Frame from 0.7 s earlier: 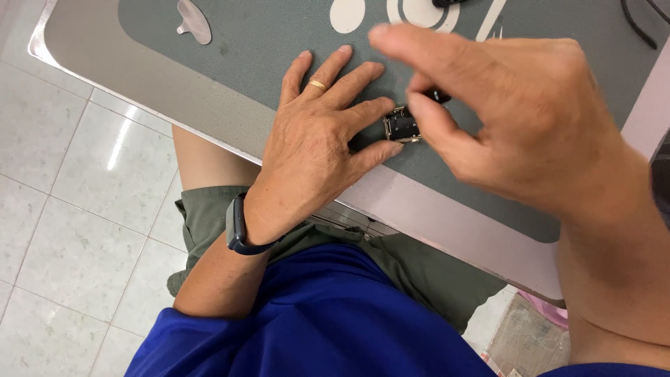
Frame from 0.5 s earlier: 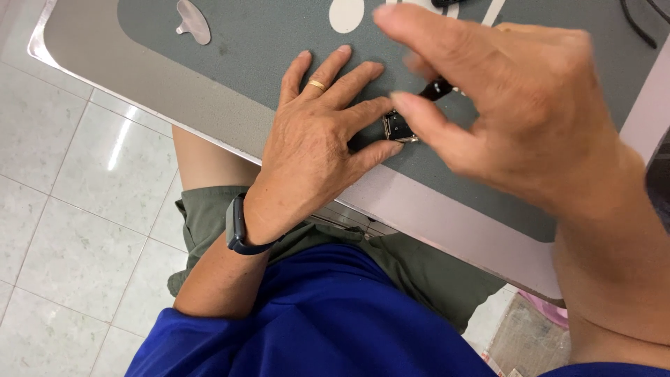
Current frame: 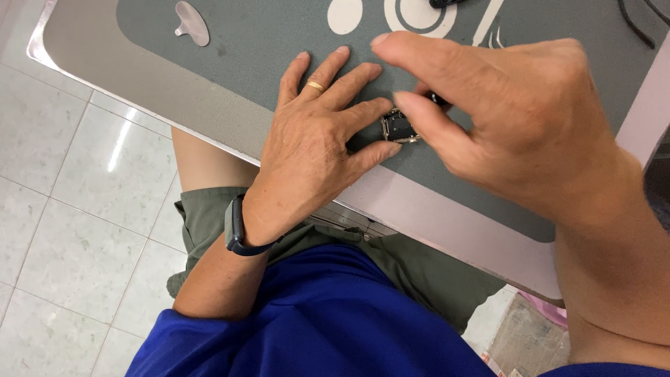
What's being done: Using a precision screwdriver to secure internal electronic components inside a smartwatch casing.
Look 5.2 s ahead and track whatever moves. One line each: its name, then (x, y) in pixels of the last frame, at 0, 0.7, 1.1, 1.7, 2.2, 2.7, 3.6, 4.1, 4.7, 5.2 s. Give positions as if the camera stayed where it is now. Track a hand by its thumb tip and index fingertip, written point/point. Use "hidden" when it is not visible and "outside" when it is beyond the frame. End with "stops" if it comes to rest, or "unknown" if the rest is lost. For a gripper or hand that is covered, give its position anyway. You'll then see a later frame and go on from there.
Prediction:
black precision screwdriver: (434, 98) (437, 88) (436, 92) (431, 99) (434, 89) (429, 102) (443, 88) (427, 100) (446, 83) (432, 100)
right hand: (428, 73)/(394, 52) (444, 80)/(391, 22) (431, 73)/(389, 47) (411, 75)/(381, 44) (435, 72)/(385, 39) (423, 86)/(379, 54) (422, 73)/(395, 47) (426, 84)/(375, 51) (427, 75)/(406, 40) (427, 89)/(384, 53)

